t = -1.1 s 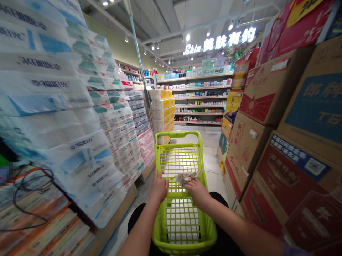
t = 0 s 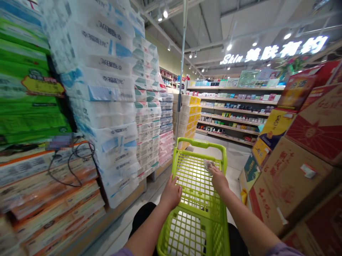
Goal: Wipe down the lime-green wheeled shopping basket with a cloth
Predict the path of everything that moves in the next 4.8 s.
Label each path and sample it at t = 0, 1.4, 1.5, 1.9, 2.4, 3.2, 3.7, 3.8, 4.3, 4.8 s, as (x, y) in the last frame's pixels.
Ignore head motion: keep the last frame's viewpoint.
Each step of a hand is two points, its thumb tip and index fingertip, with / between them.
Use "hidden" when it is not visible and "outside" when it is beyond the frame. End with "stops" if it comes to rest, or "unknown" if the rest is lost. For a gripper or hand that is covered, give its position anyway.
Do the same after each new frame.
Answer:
small grey-white cloth: (208, 165) (206, 171) (206, 165) (203, 158) (207, 180) (208, 167) (205, 186) (204, 186) (206, 158) (205, 164)
right hand: (216, 177)/(207, 167) (206, 173)/(203, 164) (208, 166)/(204, 160) (206, 167)/(199, 160) (208, 199)/(198, 192) (202, 173)/(204, 166) (209, 202)/(197, 193) (208, 200)/(198, 194) (200, 163)/(202, 157) (207, 170)/(202, 165)

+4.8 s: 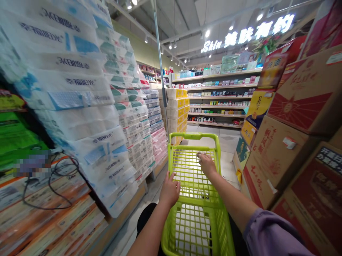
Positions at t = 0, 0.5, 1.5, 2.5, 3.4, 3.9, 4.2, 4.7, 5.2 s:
small grey-white cloth: (199, 156) (199, 177) (182, 156) hidden (183, 160) (179, 167) (179, 145) (177, 154) (180, 176)
right hand: (202, 161)/(197, 157) (204, 179)/(196, 176) (185, 161)/(180, 158) unknown

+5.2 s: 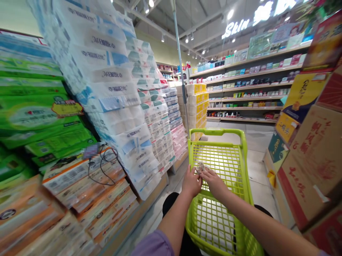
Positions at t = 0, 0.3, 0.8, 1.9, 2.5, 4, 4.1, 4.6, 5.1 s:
small grey-white cloth: (200, 169) (206, 155) (210, 145) hidden (224, 153) (233, 155) (234, 162) (229, 174) (209, 152)
right hand: (207, 180)/(196, 174) (215, 161)/(202, 152) (215, 155)/(206, 150) unknown

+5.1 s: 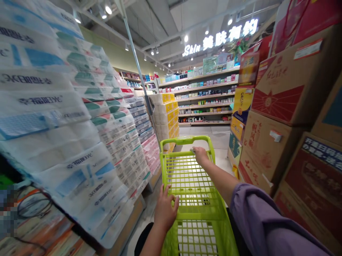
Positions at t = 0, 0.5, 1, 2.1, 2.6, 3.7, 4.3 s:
small grey-white cloth: (183, 166) (169, 151) (201, 150) (205, 144) (214, 176) (202, 148) (206, 185)

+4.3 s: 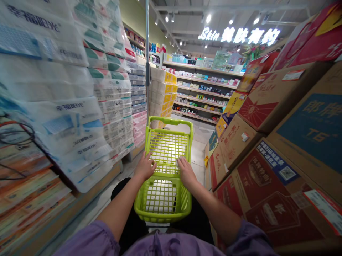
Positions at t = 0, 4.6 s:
small grey-white cloth: (181, 159) (159, 134)
right hand: (184, 171)/(177, 159) (161, 141)/(157, 136)

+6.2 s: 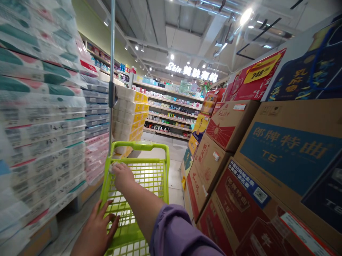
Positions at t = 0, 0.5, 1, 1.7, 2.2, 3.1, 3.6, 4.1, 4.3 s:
small grey-white cloth: (113, 169) (123, 201) (137, 199) (134, 195) (136, 189) (117, 204) (118, 164) (109, 191) (102, 221)
left hand: (118, 221)/(114, 221) (120, 215)/(119, 218) (121, 216)/(119, 220) (112, 217)/(115, 205) (126, 200)/(138, 192) (112, 220)/(126, 204) (111, 181)/(123, 167) (101, 211)/(120, 192) (87, 253)/(113, 222)
right hand: (114, 178)/(112, 170) (130, 211)/(118, 206) (144, 206)/(134, 200) (138, 242)/(128, 208) (134, 239)/(134, 207) (138, 214)/(138, 199) (139, 204)/(141, 194) (142, 198)/(140, 191) (140, 199)/(139, 192)

